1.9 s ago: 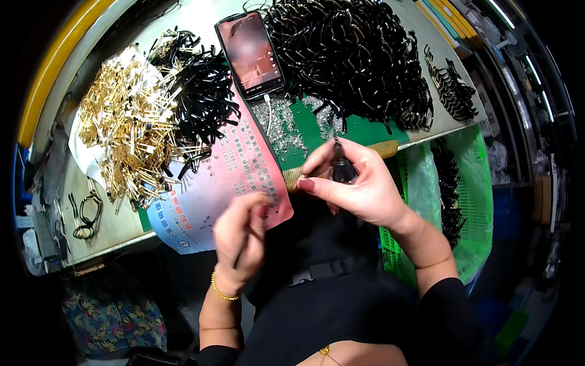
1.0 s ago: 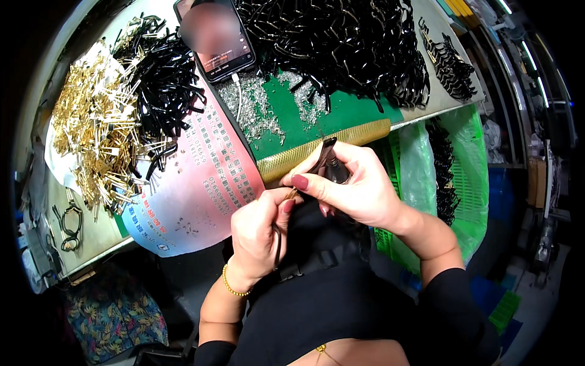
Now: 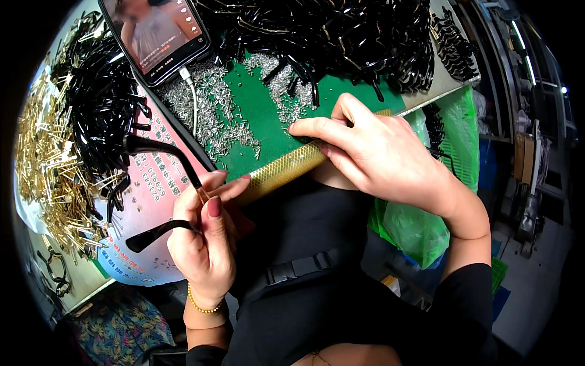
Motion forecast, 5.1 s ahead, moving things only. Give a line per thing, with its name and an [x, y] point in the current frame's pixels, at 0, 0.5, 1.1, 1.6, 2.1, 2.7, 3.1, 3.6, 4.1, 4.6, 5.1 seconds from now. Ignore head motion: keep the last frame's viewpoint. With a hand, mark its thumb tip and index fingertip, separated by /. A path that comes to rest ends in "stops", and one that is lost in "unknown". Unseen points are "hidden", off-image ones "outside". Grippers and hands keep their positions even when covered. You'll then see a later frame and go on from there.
electric screwdriver: [311, 198] [299, 194] [293, 205] [288, 198] [433, 68] [291, 197] [306, 160] [295, 164] [284, 169] [273, 173] [272, 170]
black and gold temple arm: [168, 226] [170, 194] [195, 195] [162, 218] [134, 239] [134, 286] [157, 246] [191, 197] [104, 179] [152, 157] [200, 149]
black and gold temple arm: [179, 156] [191, 126] [211, 126] [157, 161] [114, 196] [109, 253] [181, 131] [214, 135] [68, 159] [110, 158] [117, 166]
black eyeglass frame front: hidden hidden hidden hidden hidden [213, 196] [219, 213] [219, 213] [196, 196] [223, 246] [228, 244]
gold metal hinge piece: [202, 195] [205, 176] [215, 173] hidden hidden hidden hidden hidden [111, 158] [161, 168] [168, 169]
left hand: [210, 198]/[213, 173] [210, 188]/[219, 166] [223, 189]/[219, 160] [224, 193]/[221, 160] [156, 206]/[161, 186] [145, 243]/[134, 213] [180, 181]/[181, 153] [203, 177]/[213, 164] [123, 166]/[121, 142] [168, 179]/[169, 165] [184, 184]/[187, 164]
right hand: [336, 149]/[304, 128] [277, 195]/[242, 161] [269, 194]/[232, 161] [275, 218]/[262, 165] [426, 67]/[428, 49] [254, 221]/[240, 202] [313, 169]/[291, 142] [317, 157]/[277, 142] [319, 156]/[259, 143] [291, 182]/[227, 186] [283, 183]/[227, 187]

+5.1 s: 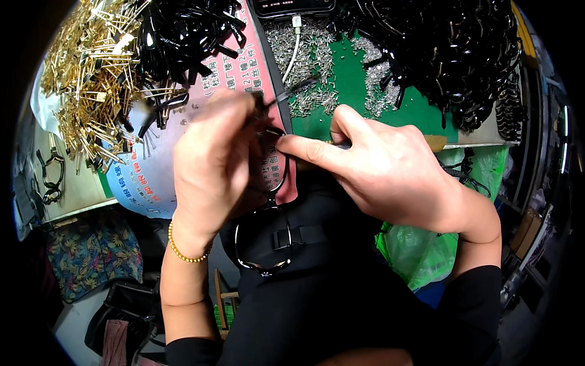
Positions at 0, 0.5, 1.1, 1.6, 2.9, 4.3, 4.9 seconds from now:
electric screwdriver: [343, 145] [343, 144] [342, 144] [342, 142] [337, 123] hidden hidden
black and gold temple arm: [282, 96] [255, 88] [286, 106] [270, 85] [265, 81] [233, 275] [196, 245]
black and gold temple arm: [183, 76] [187, 87] [202, 153] [223, 67] [220, 50] outside outside
black eyeglass frame front: [271, 199] [269, 198] [268, 203] [267, 205] [270, 201] [244, 99] [237, 94]
gold metal hinge piece: [241, 102] [248, 107] hidden hidden [261, 99] [203, 15] [190, 7]
left hand: [248, 123]/[263, 105] [247, 115]/[251, 103] [249, 126]/[259, 115] [250, 114]/[253, 107] [250, 113]/[253, 106] [279, 194]/[265, 197] [251, 179]/[239, 177]
right hand: [345, 161]/[294, 143] [343, 159]/[294, 141] [344, 156]/[298, 141] [338, 158]/[293, 142] [308, 148]/[291, 103] [362, 166]/[319, 131] [331, 174]/[278, 155]

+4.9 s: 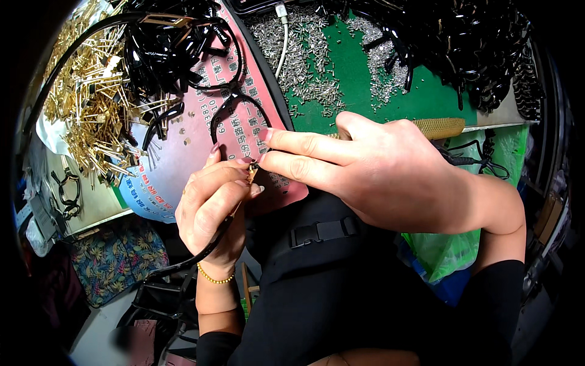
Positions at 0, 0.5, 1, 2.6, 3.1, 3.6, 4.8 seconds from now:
electric screwdriver: hidden hidden hidden [407, 37] [484, 92] [463, 154] [426, 197]
black and gold temple arm: [206, 252] [220, 251] [231, 202] hidden hidden hidden hidden
black and gold temple arm: [91, 32] [96, 46] [97, 42] hidden hidden hidden hidden
black and gold temple arm: hidden hidden hidden hidden hidden [465, 140] [372, 199]
left hand: [258, 180]/[242, 182] [251, 186]/[250, 180] [241, 174]/[240, 174] [72, 164]/[61, 169] [79, 181]/[60, 182] [67, 189]/[68, 183] [343, 215]/[363, 187]
right hand: [340, 169]/[281, 155] [348, 172]/[282, 158] [332, 169]/[280, 156] [413, 40]/[418, 31] [455, 85]/[458, 82] [440, 146]/[450, 145] [388, 212]/[396, 194]

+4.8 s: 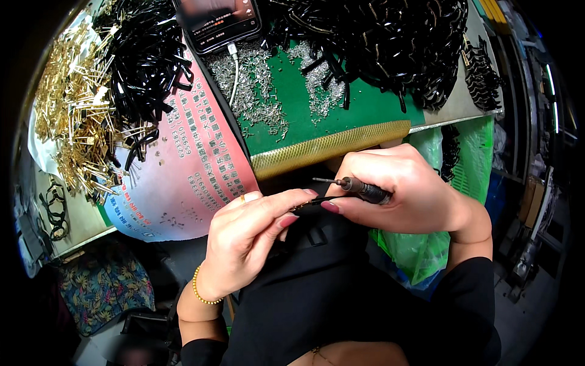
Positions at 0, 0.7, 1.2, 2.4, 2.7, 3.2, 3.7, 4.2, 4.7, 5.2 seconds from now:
electric screwdriver: [367, 192] [347, 221] hidden [356, 188] [341, 174] [359, 162] [385, 146] [404, 125] [403, 124] [403, 130]
black and gold temple arm: [318, 200] [316, 224] [261, 103] [289, 104] [308, 123] [65, 199] [150, 143] [144, 133] [130, 137] [167, 210]
gold metal hinge piece: [296, 209] [278, 177] [264, 153] [279, 144] [196, 167] [93, 207] hidden hidden hidden hidden
left hand: [296, 218]/[309, 191] [299, 231]/[293, 229] [267, 160]/[276, 146] [278, 160]/[278, 141] [262, 171]/[266, 140] [99, 208]/[89, 192] [132, 149]/[125, 130] [137, 139]/[119, 131] [132, 127]/[129, 130] [150, 188]/[139, 179]
right hand: [333, 209]/[339, 193] [329, 229]/[346, 214] [366, 149]/[345, 127] [330, 169]/[300, 139] [319, 184]/[307, 145] [171, 133]/[169, 124] [344, 172]/[334, 134] [381, 120]/[384, 120] [380, 121]/[386, 122] [375, 128]/[380, 126]

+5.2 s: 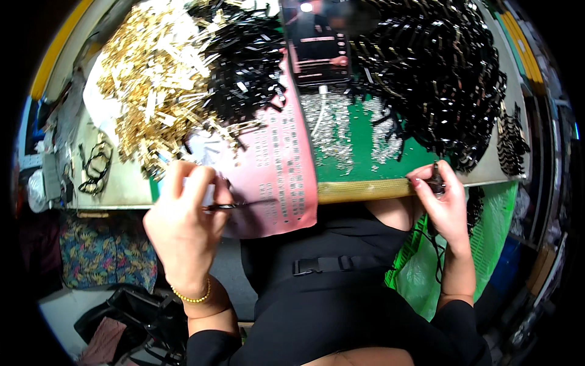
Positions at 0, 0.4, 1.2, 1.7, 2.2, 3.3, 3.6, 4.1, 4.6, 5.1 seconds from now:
electric screwdriver: [437, 185] [430, 198] [406, 206] [402, 184] hidden [396, 222] [401, 227] [395, 228] [469, 188] [510, 158]
black and gold temple arm: [230, 206] [284, 257] [301, 271] [313, 243] [333, 196] [347, 186] [353, 191] [352, 193] [300, 184] [239, 173]
black and gold temple arm: hidden [433, 190] [395, 199] [318, 158] [336, 134] [349, 141] [358, 143] [354, 145] [248, 135] [230, 134]
gold metal hinge piece: hidden [299, 187] [349, 211] [324, 193] [341, 178] [336, 174] [339, 176] [336, 176] hidden hidden
left hand: [218, 183]/[213, 172] [287, 197]/[289, 181] [333, 210]/[339, 201] [326, 201]/[330, 192] [344, 188]/[347, 171] [328, 188]/[336, 164] [327, 190]/[339, 164] [323, 191]/[337, 164] [276, 173]/[278, 151] [253, 167]/[259, 147]
right hand: [416, 180]/[420, 179] [404, 190]/[405, 185] [378, 203]/[377, 199] [403, 194]/[399, 172] [405, 189]/[390, 166] [380, 204]/[359, 173] [388, 208]/[362, 175] [382, 208]/[360, 177] [438, 185]/[443, 152] [508, 132]/[503, 134]

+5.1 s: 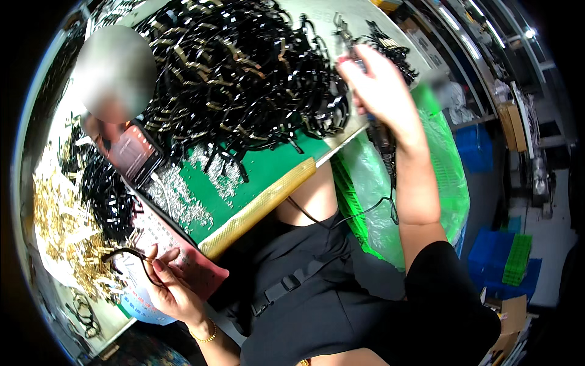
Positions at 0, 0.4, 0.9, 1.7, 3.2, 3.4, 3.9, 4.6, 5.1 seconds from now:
electric screwdriver: [366, 82] [190, 247] [252, 208] [247, 208] [217, 228] [215, 229] [207, 223] [252, 205] [250, 213]
black and gold temple arm: [149, 273] [158, 256] [171, 233] [112, 239] [164, 227] [164, 227] [165, 222] [97, 279] hidden
black and gold temple arm: [126, 251] [118, 289] [155, 211] [84, 239] [134, 234] [131, 235] [136, 225] [93, 219] [93, 219]
black eyeglass frame front: hidden [169, 252] [178, 251] [180, 252] [210, 283] [210, 284] [211, 286] [176, 249] [176, 249]
gold metal hinge piece: hidden hidden hidden hidden hidden hidden [169, 235] [127, 212] [127, 212]
left hand: [154, 263]/[150, 245] [151, 276]/[140, 256] [160, 248]/[152, 230] [127, 236]/[121, 220] [172, 244]/[169, 242] [173, 245]/[171, 242] [173, 245]/[172, 238] [110, 300]/[110, 266] [200, 306]/[190, 312]
right hand: [340, 63]/[343, 68] [188, 258]/[192, 247] [258, 222]/[222, 219] [253, 221]/[215, 216] [225, 238]/[188, 240] [226, 239]/[187, 241] [211, 239]/[185, 229] [253, 219]/[222, 216] [257, 225]/[211, 219]

